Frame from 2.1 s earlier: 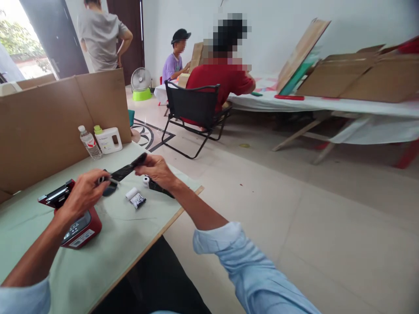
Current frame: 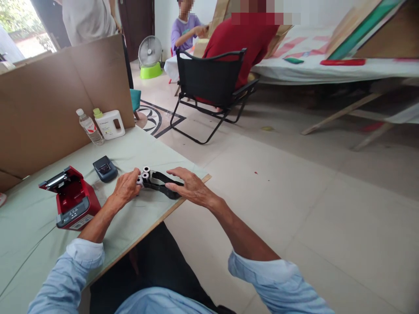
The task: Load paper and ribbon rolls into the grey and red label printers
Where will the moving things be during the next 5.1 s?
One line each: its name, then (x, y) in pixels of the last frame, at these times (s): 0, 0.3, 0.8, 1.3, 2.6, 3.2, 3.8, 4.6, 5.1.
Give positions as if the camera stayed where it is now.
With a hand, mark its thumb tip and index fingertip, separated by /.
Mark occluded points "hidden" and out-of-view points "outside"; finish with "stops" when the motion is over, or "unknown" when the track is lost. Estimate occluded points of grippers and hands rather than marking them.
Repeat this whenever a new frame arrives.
red label printer: (74, 201) (74, 201) (74, 201) (74, 201) (74, 201) (74, 201) (74, 201) (72, 213) (76, 212)
roll with long dark ribbon: (139, 180) (137, 186) (105, 211) (75, 216) (80, 213) (81, 213) (78, 215) (76, 227) (81, 225)
left hand: (137, 186)/(141, 178) (134, 189)/(142, 183) (100, 218)/(104, 211) (66, 224)/(71, 216) unknown
right hand: (166, 184)/(164, 175) (162, 199)/(157, 189) (148, 228)/(142, 209) (89, 216)/(76, 220) (84, 208)/(79, 212) (78, 209)/(79, 211) (82, 210)/(73, 212) (86, 232)/(74, 235) (94, 229)/(82, 200)

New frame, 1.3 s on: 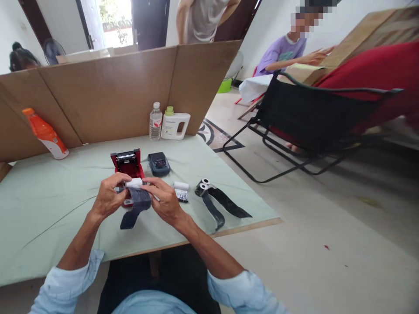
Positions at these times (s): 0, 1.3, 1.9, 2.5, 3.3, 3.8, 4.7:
red label printer: (130, 170) (130, 170) (130, 170) (130, 170) (130, 182) (130, 183) (97, 179)
roll with long dark ribbon: (135, 185) (130, 185) (131, 185) (128, 186) (128, 195) (129, 196) (91, 191)
right hand: (148, 190)/(136, 189) (136, 182)/(130, 184) (130, 181)/(130, 183) (134, 184)/(125, 182) (136, 203)/(127, 201) (138, 204)/(138, 175) (104, 196)/(109, 169)

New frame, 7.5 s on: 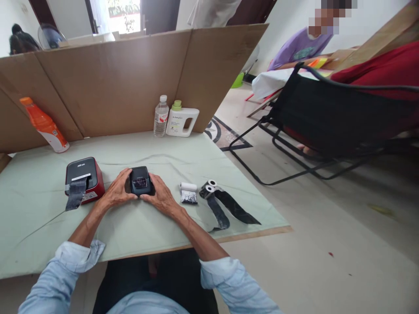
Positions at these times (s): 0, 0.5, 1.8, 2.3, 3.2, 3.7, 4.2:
left hand: (136, 198)/(133, 170) (138, 198)/(136, 173) (139, 195)/(139, 174) (140, 196)/(134, 167) (132, 181)/(133, 169) stops
right hand: (141, 195)/(145, 172) (142, 196)/(144, 176) (144, 189)/(142, 178) (142, 188)/(141, 179) (139, 197)/(142, 172) stops

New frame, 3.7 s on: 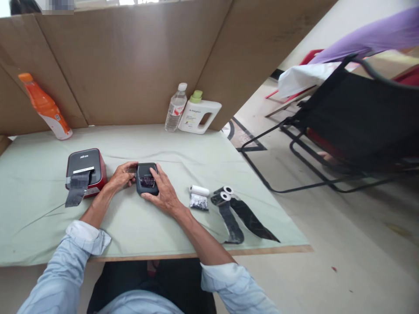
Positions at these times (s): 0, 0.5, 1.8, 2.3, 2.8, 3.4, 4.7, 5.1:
white paper roll with printed end: (200, 194) (200, 194) (200, 194) (200, 194) (200, 194) (200, 194) (192, 185) (186, 185)
short black ribbon roll: hidden hidden hidden (151, 179) (147, 181) (148, 176) (188, 224) (188, 224)
left hand: (137, 177)/(140, 162) (136, 177)/(140, 163) (142, 176)/(146, 165) (141, 171)/(147, 162) (142, 172)/(147, 163) (141, 169)/(146, 161) stops
right hand: (143, 194)/(149, 168) (143, 194)/(149, 167) (152, 181)/(146, 179) (165, 180)/(155, 179) (153, 180)/(147, 181) (152, 177)/(147, 180) (197, 188)/(192, 181) (189, 183)/(185, 176)

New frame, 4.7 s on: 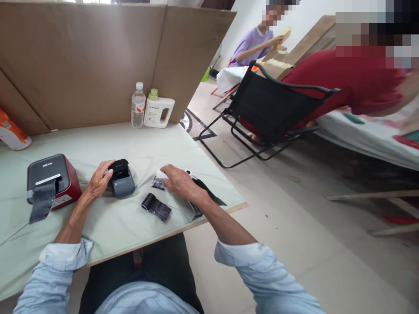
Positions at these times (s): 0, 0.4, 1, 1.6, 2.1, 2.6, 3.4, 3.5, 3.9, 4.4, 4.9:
small grey label printer: (122, 181) (121, 181) (121, 182) (120, 172) (120, 172) (120, 172) (121, 182) stops
white paper roll with printed end: (160, 177) (153, 178) (140, 184) (130, 185) (121, 184) (129, 193) (139, 184) (138, 184) (126, 182) (121, 176) (119, 177)
left hand: (112, 169)/(117, 161) (112, 170)/(117, 162) (117, 180)/(118, 165) (131, 185)/(136, 181) (116, 185)/(117, 174) (128, 196)/(126, 187) (116, 177)/(119, 165) (115, 177)/(119, 166) (115, 174)/(120, 166) (114, 169)/(119, 163) (114, 168)/(119, 163)
right hand: (165, 179)/(160, 174) (154, 176)/(152, 170) (139, 185)/(142, 178) (126, 192)/(128, 178) (137, 190)/(138, 195) (136, 200)/(134, 196) (142, 184)/(146, 191) (140, 183)/(143, 188) (130, 180)/(128, 180) (128, 175)/(121, 178) (126, 176)/(118, 178)

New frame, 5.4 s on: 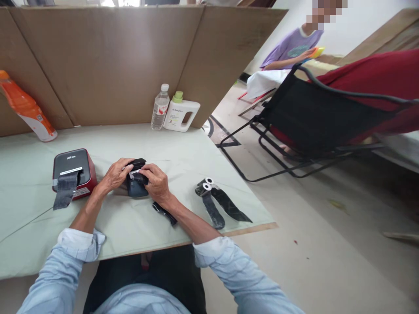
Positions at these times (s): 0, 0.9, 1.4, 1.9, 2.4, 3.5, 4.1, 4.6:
white paper roll with printed end: (136, 174) (135, 174) (135, 175) (135, 175) (135, 176) (136, 180) (148, 199) (148, 182)
left hand: (132, 166)/(136, 161) (131, 165)/(136, 161) (131, 166)/(136, 161) (131, 165)/(136, 161) (131, 165)/(136, 161) (133, 167)/(137, 162) (133, 160)/(136, 159) (134, 157)/(137, 160)
right hand: (143, 174)/(135, 174) (143, 176)/(138, 178) (142, 175)/(138, 178) (141, 181)/(138, 180) (145, 179)/(138, 178) (148, 180)/(138, 180) (160, 196)/(150, 196) (163, 182)/(154, 179)

